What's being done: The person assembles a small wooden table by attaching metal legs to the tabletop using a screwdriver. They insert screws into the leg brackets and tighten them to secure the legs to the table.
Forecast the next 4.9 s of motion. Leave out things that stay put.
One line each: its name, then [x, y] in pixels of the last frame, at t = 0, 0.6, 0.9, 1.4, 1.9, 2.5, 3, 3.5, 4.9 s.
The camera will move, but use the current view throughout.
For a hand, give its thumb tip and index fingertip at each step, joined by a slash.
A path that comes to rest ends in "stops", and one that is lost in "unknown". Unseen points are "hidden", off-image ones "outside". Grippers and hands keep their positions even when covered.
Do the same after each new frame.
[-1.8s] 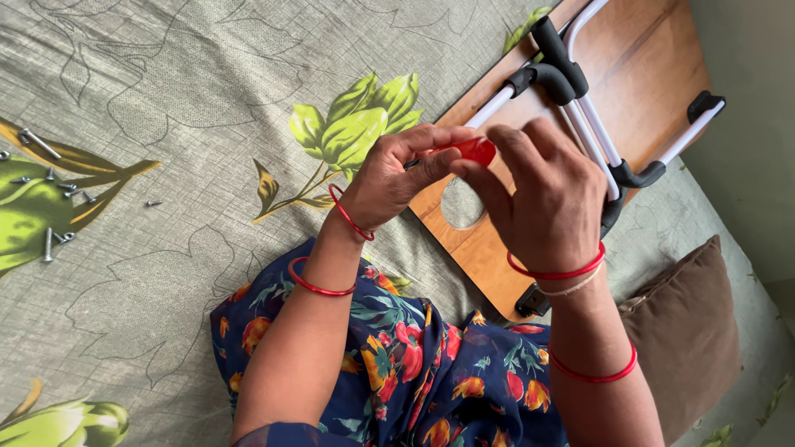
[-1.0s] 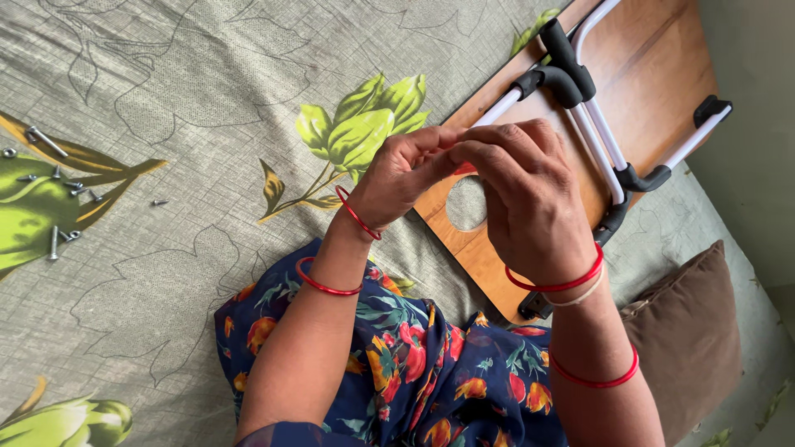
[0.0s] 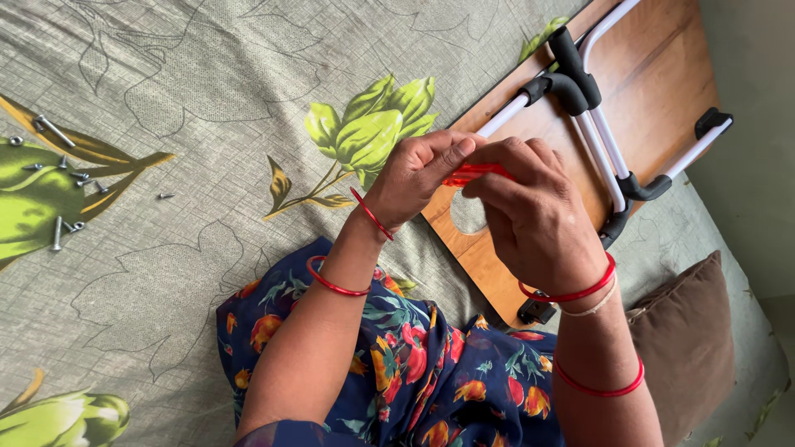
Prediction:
red-orange screwdriver: [472, 175] [475, 180] [474, 181] [473, 180] [487, 178] [511, 204] [516, 208] [514, 219] [497, 208]
left hand: [469, 145]/[487, 146] [477, 155]/[490, 149] [477, 151]/[493, 148] [412, 100]/[427, 117] [369, 151]/[378, 150] [382, 175]/[414, 178] [386, 174]/[417, 174] [388, 170]/[421, 173] [379, 166]/[421, 173]
right hand: [482, 198]/[466, 187] [477, 193]/[485, 174] [467, 203]/[470, 170] [482, 200]/[493, 181] [500, 160]/[524, 122] [523, 210]/[534, 201] [529, 198]/[554, 185] [524, 225]/[526, 217] [513, 202]/[533, 212]

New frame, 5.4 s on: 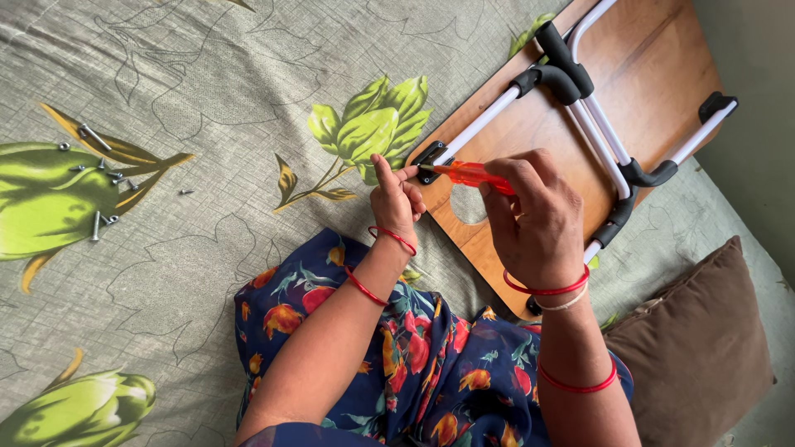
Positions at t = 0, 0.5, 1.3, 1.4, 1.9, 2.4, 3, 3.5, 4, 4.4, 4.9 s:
red-orange screwdriver: [471, 175] [469, 180] [476, 178] [478, 180] [470, 198] [451, 239] [516, 234] [518, 216] [515, 213] [515, 216] [495, 200]
small metal screw: [420, 165] [420, 165] [403, 160] [403, 162] [380, 162] hidden hidden hidden hidden hidden hidden
left hand: [371, 157]/[419, 169] [371, 157]/[418, 170] [389, 162]/[409, 169] [394, 161]/[405, 168] [369, 152]/[377, 158] [199, 184]/[206, 192] [383, 188]/[405, 189] [384, 172]/[407, 177] [382, 170]/[406, 174] [379, 169]/[406, 172] [380, 167]/[414, 170]
right hand: [485, 182]/[487, 169] [482, 192]/[480, 180] [508, 187]/[517, 177] [509, 190]/[520, 179] [509, 212]/[519, 203] [495, 253]/[497, 244] [544, 238]/[556, 226] [547, 224]/[557, 213] [541, 219]/[549, 211] [540, 223]/[548, 215] [498, 183]/[521, 194]

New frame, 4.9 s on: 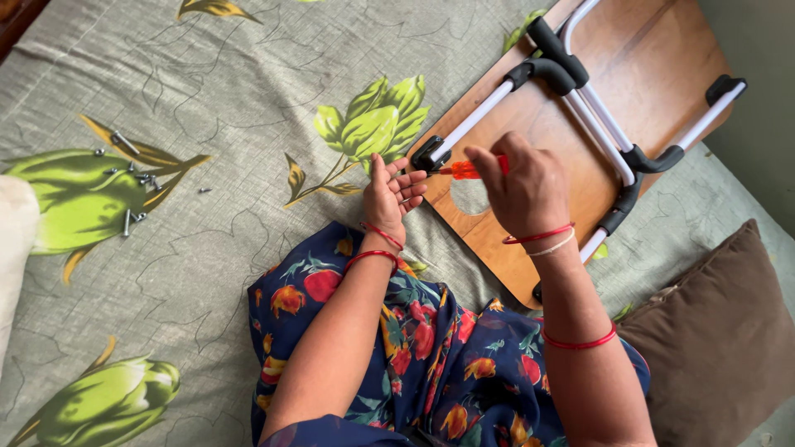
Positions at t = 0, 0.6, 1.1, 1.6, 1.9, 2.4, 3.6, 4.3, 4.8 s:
left hand: [373, 155]/[408, 160] [362, 158]/[399, 163] [385, 163]/[401, 160] [381, 158]/[396, 173] [380, 158]/[396, 173] [379, 152]/[405, 163] [386, 150]/[424, 161] stops
right hand: [470, 152]/[494, 162] [471, 187]/[478, 171] [465, 149]/[475, 138] [474, 151]/[504, 147] [466, 166]/[499, 159] [475, 174]/[487, 161] [483, 151]/[497, 151] [468, 164]/[493, 148] [471, 171]/[488, 167]

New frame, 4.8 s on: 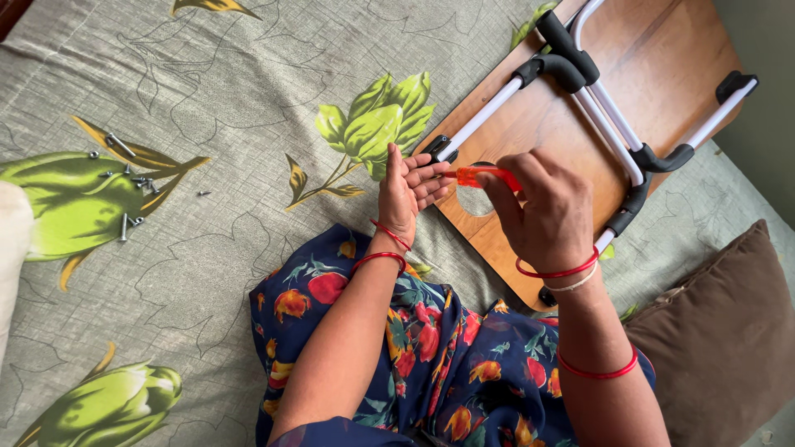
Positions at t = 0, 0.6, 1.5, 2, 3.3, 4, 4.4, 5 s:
left hand: [388, 147]/[429, 156] [388, 147]/[428, 156] [390, 148]/[430, 157] [391, 149]/[431, 157] [392, 149]/[431, 158] [393, 148]/[434, 157] [392, 148]/[433, 157] [377, 157]/[408, 169]
right hand: [480, 177]/[497, 173] [485, 175]/[505, 157] [512, 182]/[490, 168] [494, 172]/[518, 173] [486, 178]/[509, 170] [484, 168]/[504, 158] [472, 203]/[461, 200] [500, 171]/[495, 160]

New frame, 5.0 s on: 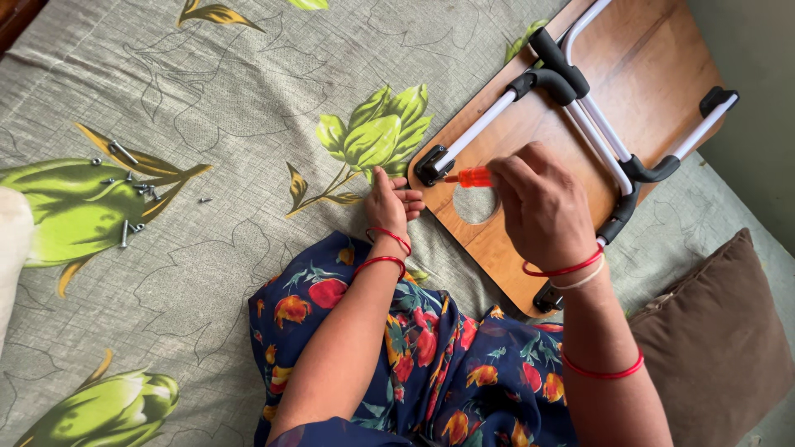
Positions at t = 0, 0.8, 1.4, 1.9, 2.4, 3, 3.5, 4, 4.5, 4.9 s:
red-orange screwdriver: [475, 178] [472, 183] [476, 184] [477, 183] [475, 179] [475, 185] [473, 193] [475, 189] [484, 192] [484, 188]
left hand: [374, 166]/[404, 178] [392, 164]/[429, 184] [395, 163]/[431, 184] [394, 163]/[431, 183] [394, 162]/[430, 184] [394, 161]/[431, 187] [394, 160]/[431, 188] [395, 160]/[432, 189] [400, 164]/[424, 189] [411, 176]/[421, 187]
right hand: [495, 179]/[490, 169] [481, 174]/[499, 167] [488, 176]/[507, 158] [490, 178]/[512, 169] [494, 190]/[490, 178] [486, 184]/[502, 180] [479, 208]/[482, 197] [494, 207]/[482, 201] [502, 189]/[509, 185] [504, 187]/[512, 183]

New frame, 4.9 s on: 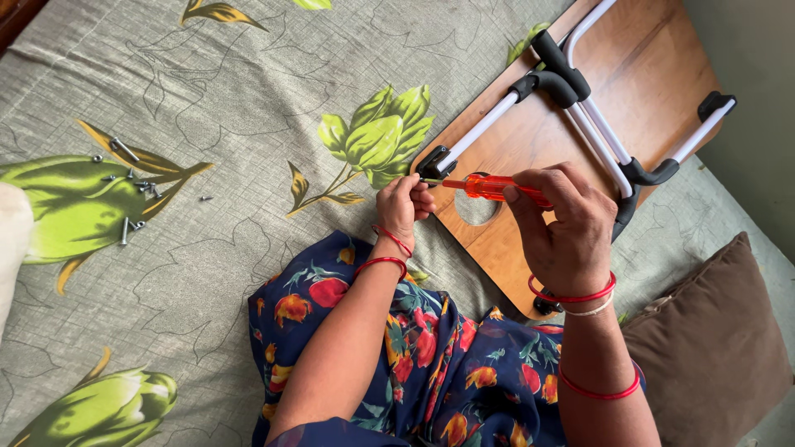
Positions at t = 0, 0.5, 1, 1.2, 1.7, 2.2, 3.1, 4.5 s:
red-orange screwdriver: [487, 186] [436, 209] [364, 235] [403, 218] [360, 197] [531, 129] [497, 113] [473, 124]
small metal screw: [421, 180] [348, 167] [229, 201] [176, 217] stops
left hand: [413, 175]/[423, 186] [340, 161]/[349, 168] [206, 212]/[216, 212] [261, 209]/[275, 207] [231, 169]/[247, 164] [419, 126]/[426, 128] [417, 124]/[430, 128] [414, 129]/[426, 136]
right hand: [507, 186]/[515, 182] [472, 221]/[474, 215] [408, 242]/[404, 229] [450, 225]/[445, 214] [411, 200]/[406, 190] [579, 121]/[595, 99] [520, 101]/[527, 85] [519, 63]/[494, 90]

